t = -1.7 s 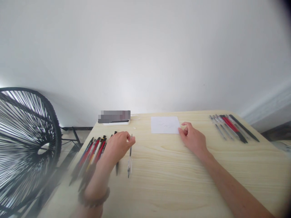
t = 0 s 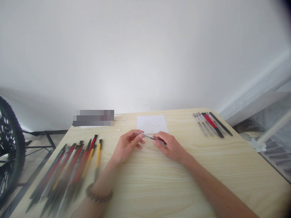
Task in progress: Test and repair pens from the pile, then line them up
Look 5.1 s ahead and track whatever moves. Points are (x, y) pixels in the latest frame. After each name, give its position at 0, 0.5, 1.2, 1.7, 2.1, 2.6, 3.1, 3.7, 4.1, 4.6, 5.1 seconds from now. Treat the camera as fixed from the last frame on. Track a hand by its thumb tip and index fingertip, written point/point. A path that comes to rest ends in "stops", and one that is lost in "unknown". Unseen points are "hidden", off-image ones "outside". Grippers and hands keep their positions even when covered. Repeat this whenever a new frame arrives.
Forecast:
clear pen body with black clicker: (157, 140) (158, 142) (160, 143) (161, 142) (162, 140) (163, 140) (164, 140) (165, 140) (166, 138) (167, 141) (170, 137)
clear pen front barrel: (146, 136) (146, 140) (149, 143) (148, 143) (148, 139) (149, 140) (148, 140) (148, 139) (148, 139) (148, 139) (144, 136)
left hand: (143, 136)/(144, 133) (144, 141)/(143, 139) (147, 143)/(144, 149) (146, 141)/(143, 148) (146, 142)/(144, 140) (146, 143)/(145, 140) (146, 143)/(144, 139) (146, 142)/(146, 140) (145, 141)/(144, 138) (146, 141)/(145, 139) (142, 139)/(141, 137)
right hand: (155, 142)/(153, 141) (157, 140)/(154, 145) (158, 144)/(156, 146) (157, 146)/(155, 142) (159, 143)/(156, 140) (159, 144)/(157, 140) (159, 143)/(157, 139) (159, 143)/(157, 139) (161, 141)/(157, 137) (162, 141)/(160, 141) (166, 138)/(164, 138)

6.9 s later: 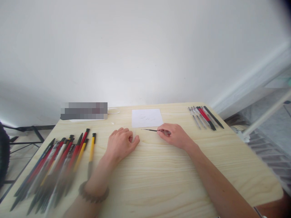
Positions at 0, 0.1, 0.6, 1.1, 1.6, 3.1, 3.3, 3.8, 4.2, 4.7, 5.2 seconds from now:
left hand: (137, 136)/(130, 144) (137, 136)/(129, 143) (137, 134)/(137, 130) (139, 135)/(140, 131) (139, 135)/(139, 135) (137, 137)/(138, 135) (138, 136)/(134, 134) (137, 135)/(133, 136) (136, 134)/(134, 135) stops

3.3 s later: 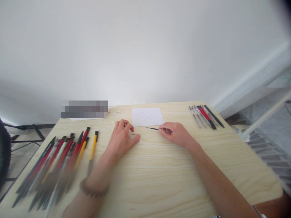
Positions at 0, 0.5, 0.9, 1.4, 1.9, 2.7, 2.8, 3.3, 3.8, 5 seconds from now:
left hand: (138, 135)/(134, 133) (137, 133)/(133, 134) (137, 133)/(134, 134) (135, 132)/(136, 130) (134, 133)/(135, 132) (134, 134)/(135, 134) (134, 134)/(134, 133) (136, 132)/(136, 133) (136, 133)/(132, 131) (131, 134)/(132, 126)

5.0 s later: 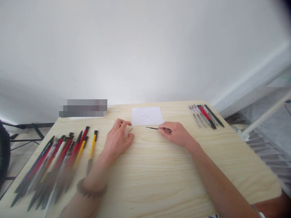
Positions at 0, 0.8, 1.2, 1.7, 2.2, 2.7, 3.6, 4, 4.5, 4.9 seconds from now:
clear pen body with black clicker: (165, 130) (165, 130) (165, 130) (165, 130) (165, 130) (164, 130) (156, 134) (153, 134) (156, 130) (157, 130)
black ink refill: (153, 128) (153, 128) (153, 128) (153, 128) (153, 128) (151, 129) (143, 131) (140, 129) (145, 125) (146, 125)
left hand: (130, 133)/(132, 126) (130, 131)/(131, 128) (129, 131)/(132, 131) (130, 131)/(131, 127) (130, 132)/(131, 130) (124, 127)/(126, 124) (125, 127)/(128, 125) (125, 126)/(128, 125) (137, 144)/(130, 136) (136, 142)/(136, 138)
right hand: (162, 130)/(159, 132) (162, 130)/(159, 132) (161, 130)/(159, 132) (162, 130)/(159, 132) (161, 130)/(159, 132) (159, 131)/(157, 131) (150, 134)/(148, 133) (149, 134)/(145, 131) (154, 131)/(148, 127) (155, 130)/(150, 127)

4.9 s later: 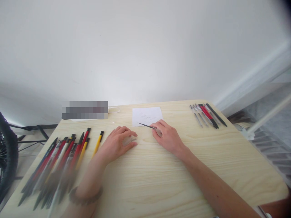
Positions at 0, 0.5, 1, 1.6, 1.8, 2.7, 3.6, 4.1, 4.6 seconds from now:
clear pen body with black clicker: (157, 131) (157, 131) (155, 133) (154, 135) (154, 135) (153, 136) (157, 136) (153, 138) (152, 140)
black ink refill: (146, 125) (146, 125) (144, 127) (142, 130) (141, 130) (139, 132) (143, 130) (142, 129) (135, 135)
left hand: (136, 142)/(136, 138) (131, 132)/(130, 125) (131, 131)/(127, 126) (125, 130)/(125, 128) (125, 129)/(125, 128) (131, 131)/(133, 131) (127, 129)/(125, 128) (128, 131)/(123, 139) (128, 130)/(124, 138)
right hand: (155, 130)/(150, 127) (155, 130)/(150, 128) (153, 133)/(148, 129) (151, 135)/(147, 132) unknown

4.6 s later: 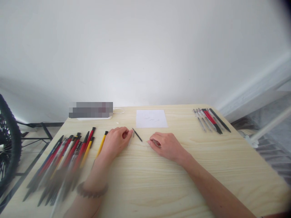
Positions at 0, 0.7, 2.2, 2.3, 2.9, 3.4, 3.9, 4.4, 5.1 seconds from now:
clear pen body with black clicker: (156, 142) (154, 148) (145, 142) (145, 142) (145, 142) (145, 141) (145, 141) (145, 141) hidden
left hand: (133, 131)/(128, 139) (132, 131)/(128, 138) (131, 130)/(126, 140) (132, 130)/(127, 140) (132, 130)/(127, 140) (131, 130)/(126, 139) (123, 126)/(124, 124) (124, 128)/(123, 128) (133, 135)/(130, 132)
right hand: (150, 141)/(153, 145) (149, 148)/(142, 146) (152, 140)/(144, 139) (152, 141)/(143, 140) (152, 140)/(144, 139) (152, 140)/(144, 139) (160, 132)/(154, 127) (158, 133)/(154, 128) (147, 147)/(140, 144)

